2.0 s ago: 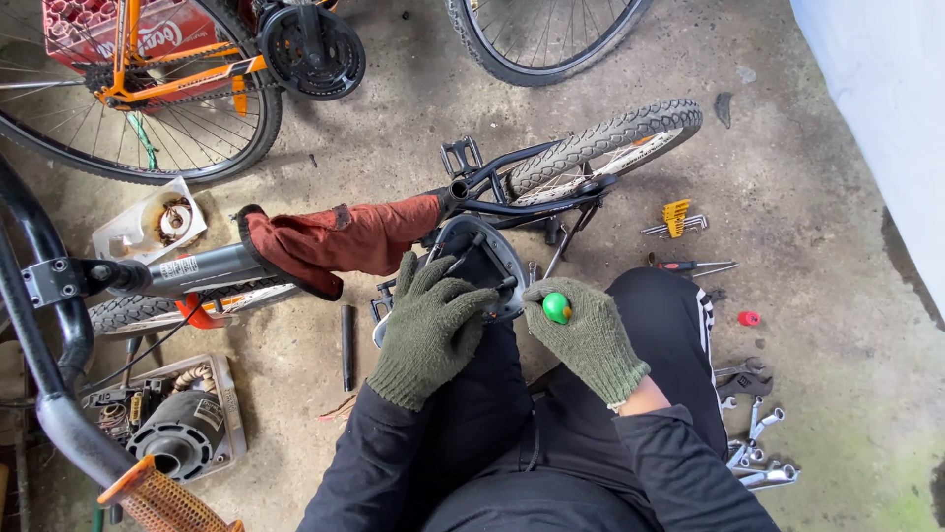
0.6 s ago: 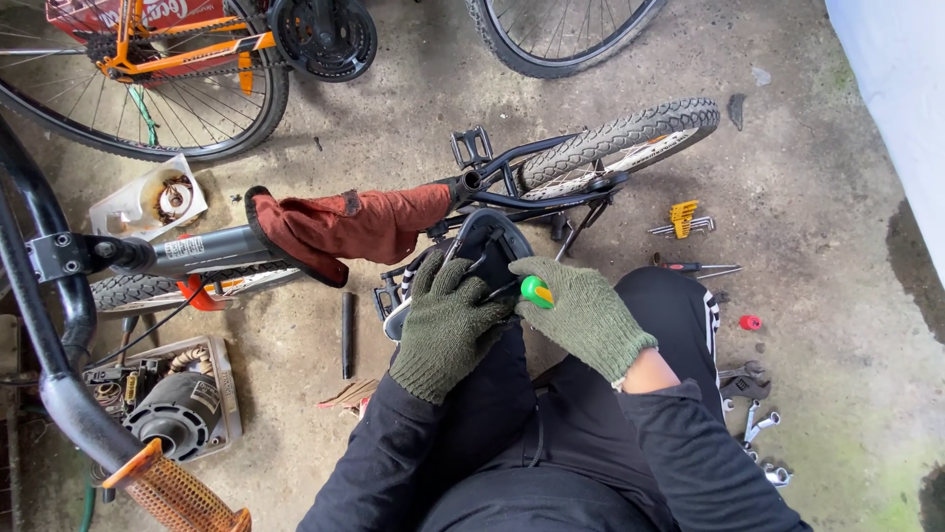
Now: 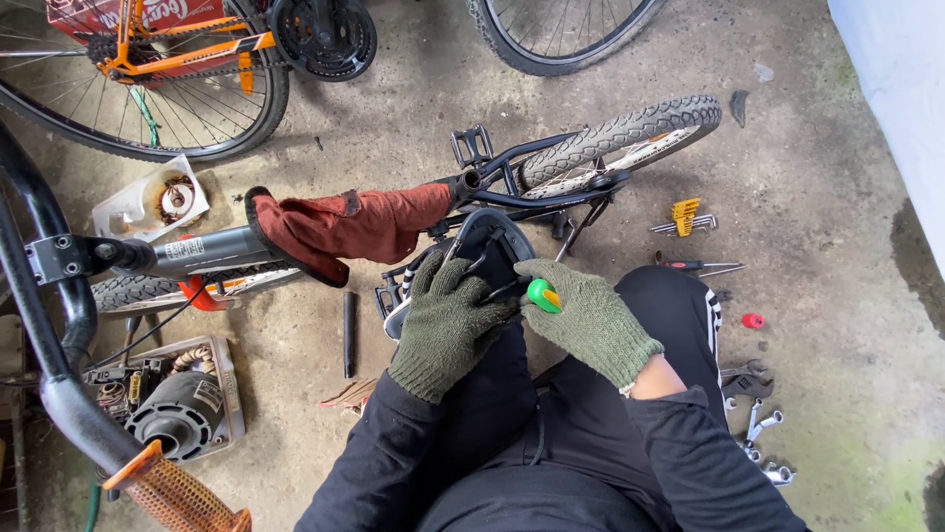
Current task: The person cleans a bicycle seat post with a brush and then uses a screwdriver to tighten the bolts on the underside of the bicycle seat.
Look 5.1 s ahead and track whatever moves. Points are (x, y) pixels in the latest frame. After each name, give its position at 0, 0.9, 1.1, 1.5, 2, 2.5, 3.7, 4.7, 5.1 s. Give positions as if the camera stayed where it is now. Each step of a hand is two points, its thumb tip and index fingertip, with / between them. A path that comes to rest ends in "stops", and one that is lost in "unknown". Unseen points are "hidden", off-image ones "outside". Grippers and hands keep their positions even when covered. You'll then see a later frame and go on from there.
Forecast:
green and yellow screwdriver: (545, 297) (550, 295) (553, 296) (556, 296) (645, 297) (646, 328) (638, 331) (632, 349) (622, 361)
right hand: (507, 316)/(519, 262) (507, 315)/(520, 266) (500, 308)/(527, 265) (516, 305)/(531, 258) (648, 298)/(692, 251) (672, 328)/(726, 316) (659, 331)/(712, 323) (640, 350)/(700, 333) (622, 369)/(651, 359)

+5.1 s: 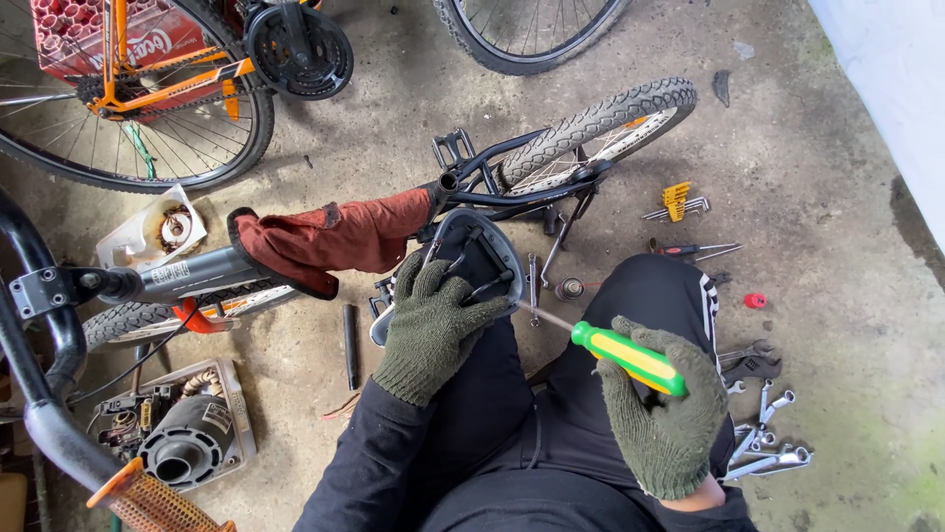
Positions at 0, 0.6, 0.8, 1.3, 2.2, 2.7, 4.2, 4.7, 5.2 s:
green and yellow screwdriver: (605, 344) (646, 298) (631, 293) (624, 294) (625, 299) (627, 302) (520, 294) (524, 294) (526, 300)
right hand: (606, 352)/(634, 339) (691, 295)/(749, 279) (665, 278)/(712, 263) (660, 278)/(702, 260) (668, 291)/(717, 270) (673, 295)/(720, 276) (512, 306)/(502, 272) (510, 314)/(492, 256) (511, 319)/(502, 265)

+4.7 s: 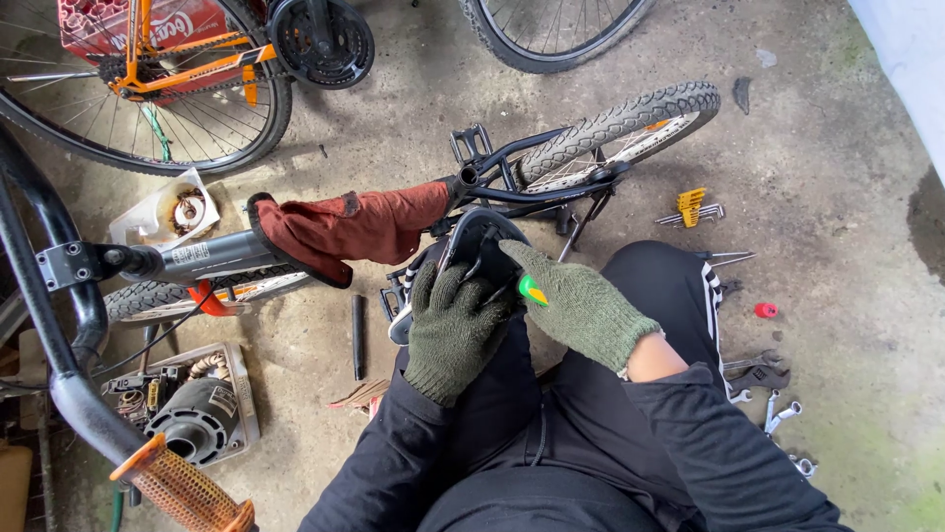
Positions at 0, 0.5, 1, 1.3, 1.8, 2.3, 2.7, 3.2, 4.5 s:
bicycle seat: (471, 263) (472, 264) (469, 271) (466, 290) (435, 341) (383, 384) (364, 369) stops
green and yellow screwdriver: (534, 293) (536, 300) (530, 311) (527, 332) (508, 369) (454, 399) (440, 365) (439, 361) (436, 357)
left hand: (511, 314)/(513, 291) (509, 317)/(513, 293) (501, 322)/(504, 303) (499, 349)/(509, 327) (466, 394)/(485, 362) (418, 430)/(424, 408) (405, 426)/(401, 394) (403, 424)/(399, 389) (407, 394)/(395, 381)
right hand: (520, 313)/(505, 254) (520, 317)/(513, 263) (514, 329)/(510, 279) (518, 342)/(507, 308) (495, 379)/(483, 365) (441, 410)/(435, 400) (424, 400)/(412, 369) (414, 391)/(411, 365) (423, 378)/(420, 371)

